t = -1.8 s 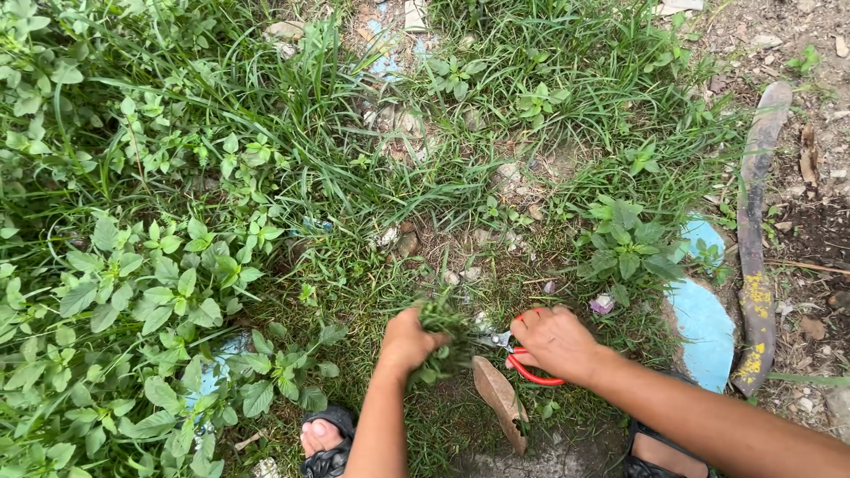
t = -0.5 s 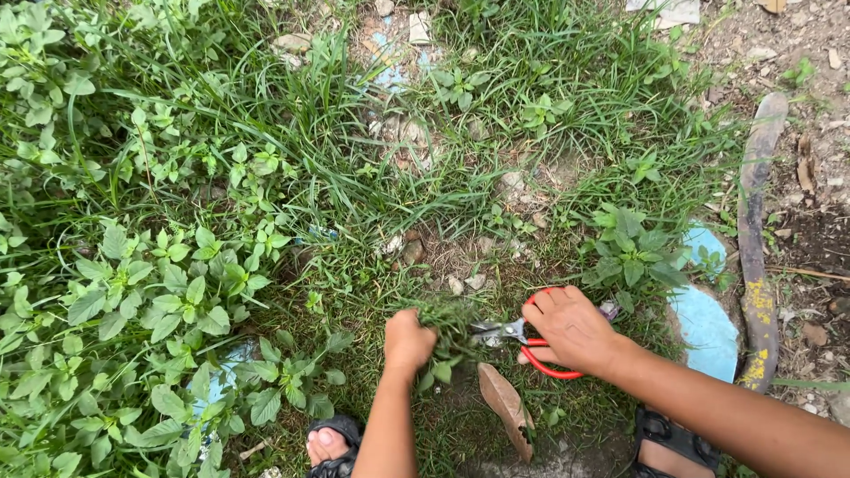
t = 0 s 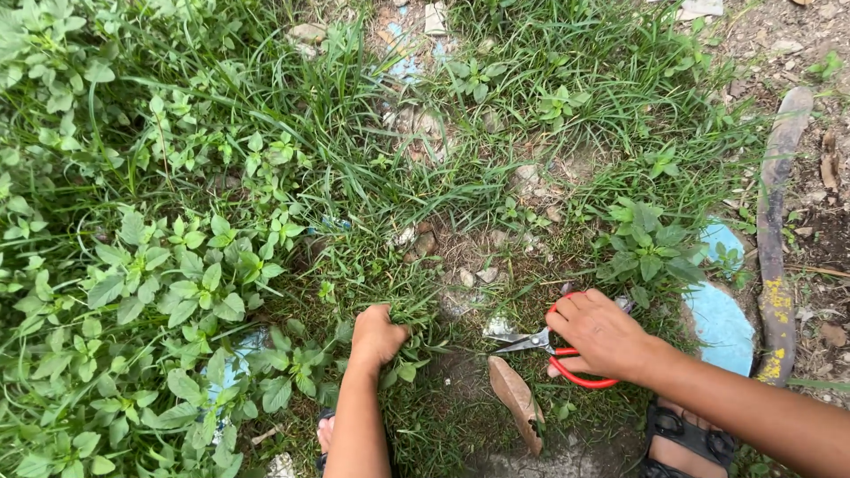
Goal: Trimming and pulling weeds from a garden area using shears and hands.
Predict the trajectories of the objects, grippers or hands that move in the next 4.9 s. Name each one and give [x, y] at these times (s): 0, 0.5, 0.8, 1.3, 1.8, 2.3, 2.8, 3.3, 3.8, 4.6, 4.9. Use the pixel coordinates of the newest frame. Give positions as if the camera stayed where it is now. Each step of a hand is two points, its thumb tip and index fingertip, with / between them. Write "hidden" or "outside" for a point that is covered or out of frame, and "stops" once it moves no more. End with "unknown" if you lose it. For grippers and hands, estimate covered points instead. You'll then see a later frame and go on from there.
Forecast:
red-handled shears: [550, 343] [563, 344] [540, 327] [633, 365] [667, 382] [708, 346] [668, 326] [660, 329] [637, 314] [680, 319] [697, 328]
bunch of cut grass and weeds: [409, 340] [442, 352] [462, 350] [494, 354] [537, 370] [595, 322] [567, 344] [567, 346] [574, 345] [629, 345] [634, 298]
left hand: [406, 329]/[401, 325] [425, 357]/[434, 332] [450, 354]/[451, 324] [479, 359]/[502, 308] [527, 371]/[542, 319] [594, 335]/[574, 287] [557, 341]/[537, 268] [561, 344]/[548, 271] [570, 344]/[548, 263] [633, 346]/[593, 291] [642, 313]/[601, 260]
right hand: [553, 368]/[559, 324] [551, 370]/[581, 333] [532, 349]/[556, 316] [637, 398]/[646, 347] [678, 412]/[681, 370] [692, 368]/[731, 342] [658, 347]/[688, 314] [646, 351]/[684, 320] [638, 311]/[651, 323] [663, 337]/[700, 312] [677, 347]/[715, 322]

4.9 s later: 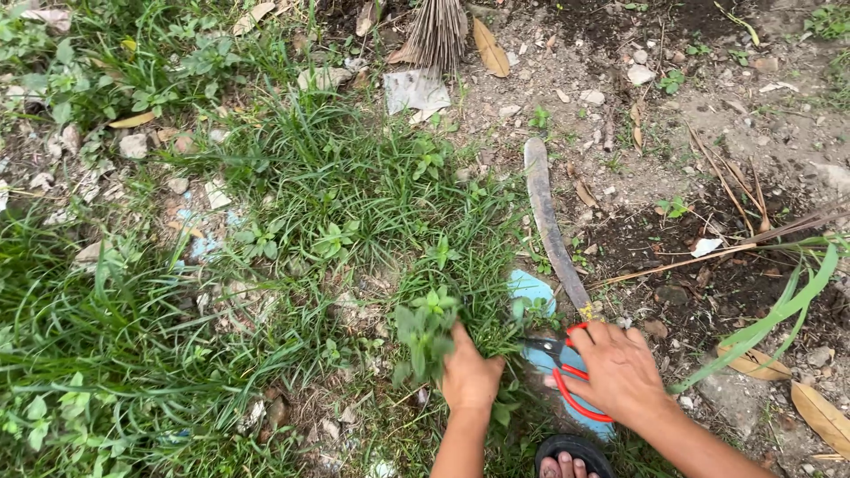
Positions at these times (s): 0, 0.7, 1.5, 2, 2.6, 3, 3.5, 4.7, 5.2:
red-handled shears: [562, 353] [543, 338] [536, 324] [532, 322] [540, 316] [507, 329] [550, 315] [521, 328] [512, 335]
bunch of cut grass and weeds: [489, 348] [464, 347] [466, 345] [462, 347] [444, 342] [450, 342] [447, 322] stops
left hand: [498, 362]/[450, 317] [467, 327]/[459, 326] [469, 325]/[458, 316] [460, 326]/[447, 330] [450, 323]/[444, 323] [454, 323]/[438, 322] [458, 326]/[452, 317] [451, 328]/[430, 316] [443, 326]/[440, 311]
right hand: [546, 381]/[578, 341] [539, 364]/[556, 321] [543, 343]/[546, 305] [533, 345]/[549, 303] [538, 344]/[553, 301] [513, 339]/[525, 315] [539, 343]/[569, 304] [530, 341]/[538, 309] [507, 342]/[528, 318]

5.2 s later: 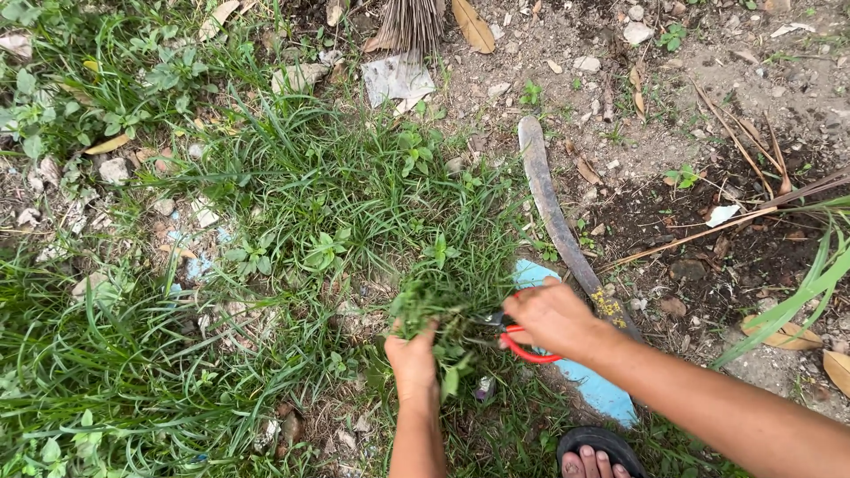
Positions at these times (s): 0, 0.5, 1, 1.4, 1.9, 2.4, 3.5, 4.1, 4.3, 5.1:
red-handled shears: [509, 329] [579, 315] [547, 312] [518, 305] [513, 301] [514, 285] [479, 287] [473, 304] [476, 313] [466, 285]
bunch of cut grass and weeds: [436, 323] [466, 334] [468, 308] [422, 330] [404, 350] [422, 336] [420, 338] [425, 330] [435, 335] [409, 320]
left hand: [435, 324]/[432, 309] [469, 349]/[430, 277] [477, 313]/[460, 294] [425, 323]/[422, 316] [413, 354]/[373, 323] [411, 354]/[390, 318] [402, 352]/[399, 325] [412, 345]/[392, 292] [445, 328]/[420, 285] [415, 311]/[410, 303]
right hand: [503, 337]/[524, 311] [570, 342]/[601, 294] [559, 325]/[564, 299] [524, 319]/[537, 291] [510, 328]/[522, 281] [523, 311]/[529, 262] [474, 305]/[495, 275] [480, 312]/[481, 283] [483, 317]/[482, 288] [478, 292]/[478, 266]

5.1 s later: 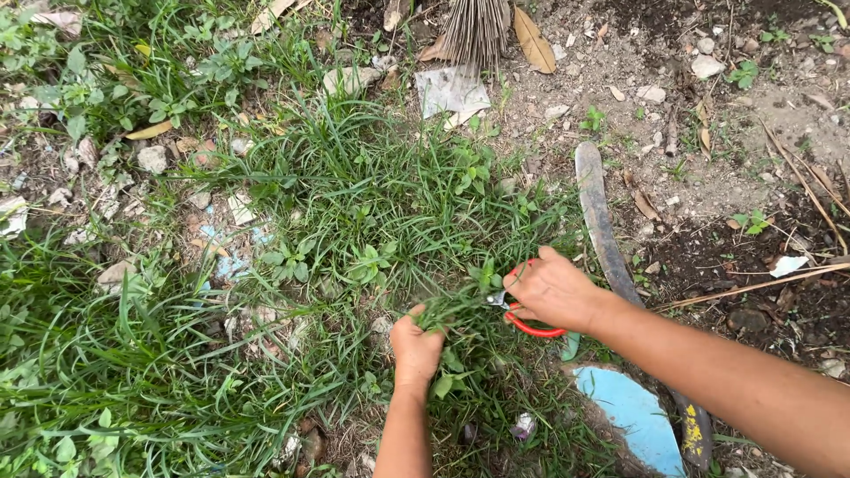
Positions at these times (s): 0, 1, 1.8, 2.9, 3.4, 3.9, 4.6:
red-handled shears: [509, 303] [522, 310] [495, 326] [573, 349] [607, 386] [590, 408] [693, 418]
bunch of cut grass and weeds: [448, 332] [417, 350] [432, 349] [327, 406] outside outside outside
left hand: [455, 324]/[449, 315] [416, 332]/[403, 326] [434, 341]/[420, 336] [350, 403]/[290, 399] outside/[467, 440] [499, 477]/[517, 446] outside/[547, 477]
right hand: [519, 312]/[522, 285] [528, 337]/[535, 288] [498, 335]/[507, 307] [569, 376]/[592, 340] [613, 417]/[615, 365] [599, 447]/[596, 383] [683, 447]/[714, 403]

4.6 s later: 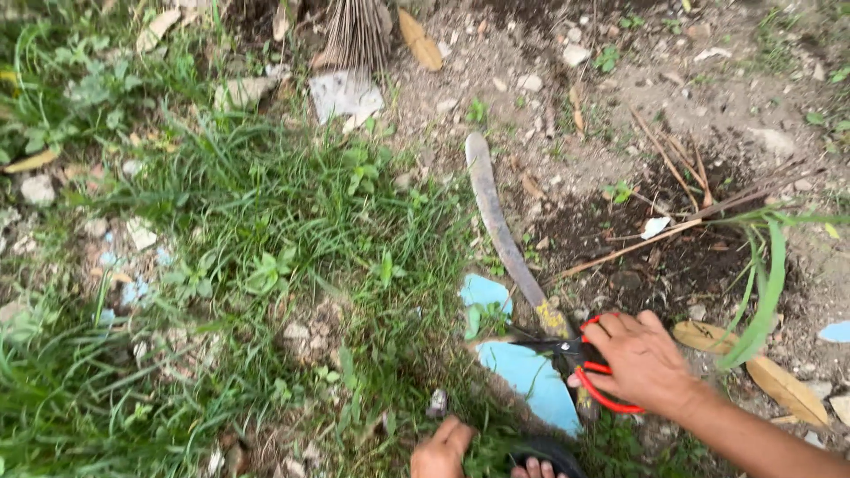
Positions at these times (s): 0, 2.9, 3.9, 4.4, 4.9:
red-handled shears: [579, 353] [596, 274] [541, 382] [540, 390] [519, 391]
bunch of cut grass and weeds: [489, 449] [445, 450] outside outside outside
left hand: [458, 447]/[468, 435] [446, 474]/[445, 423] outside outside outside/[391, 475]
right hand: [573, 380]/[594, 337] [593, 285]/[601, 278] [543, 413]/[545, 362] [541, 402]/[548, 375] [528, 395]/[527, 369]

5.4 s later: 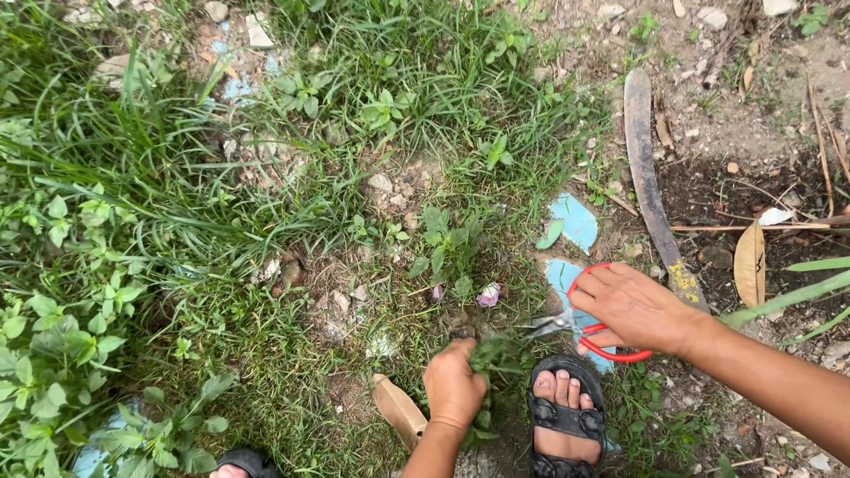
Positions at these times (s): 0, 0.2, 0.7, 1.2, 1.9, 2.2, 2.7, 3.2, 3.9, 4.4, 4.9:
red-handled shears: [571, 320] [547, 337] [552, 337] [546, 365] [528, 341] [573, 325] [542, 345] [525, 309] [544, 323] [525, 333] [482, 365]
bunch of cut grass and weeds: [494, 369] [501, 370] [487, 368] [499, 374] [462, 358] [471, 346] [401, 376] [416, 373] [378, 359] [447, 391] [414, 382]
small purple wrapper: [489, 295] [489, 295] [489, 295] [489, 295] [483, 324] [487, 301] [475, 348] [445, 337] stops
left hand: [466, 377]/[479, 349] [477, 378]/[489, 357] [468, 375]/[472, 347] [470, 392]/[478, 363] [443, 357]/[428, 308] [446, 358]/[447, 322] [393, 367]/[381, 348] [413, 369]/[396, 350] [366, 354]/[357, 325] [426, 393]/[442, 376] [418, 376]/[414, 364]
right hand: [586, 347]/[586, 302] [567, 355]/[555, 315] [580, 349]/[565, 314] [564, 370]/[560, 344] [534, 368]/[542, 320] [578, 355]/[584, 306] [565, 361]/[561, 326] [536, 333]/[535, 287] [549, 350]/[564, 312] [541, 351]/[539, 316] [493, 383]/[494, 352]

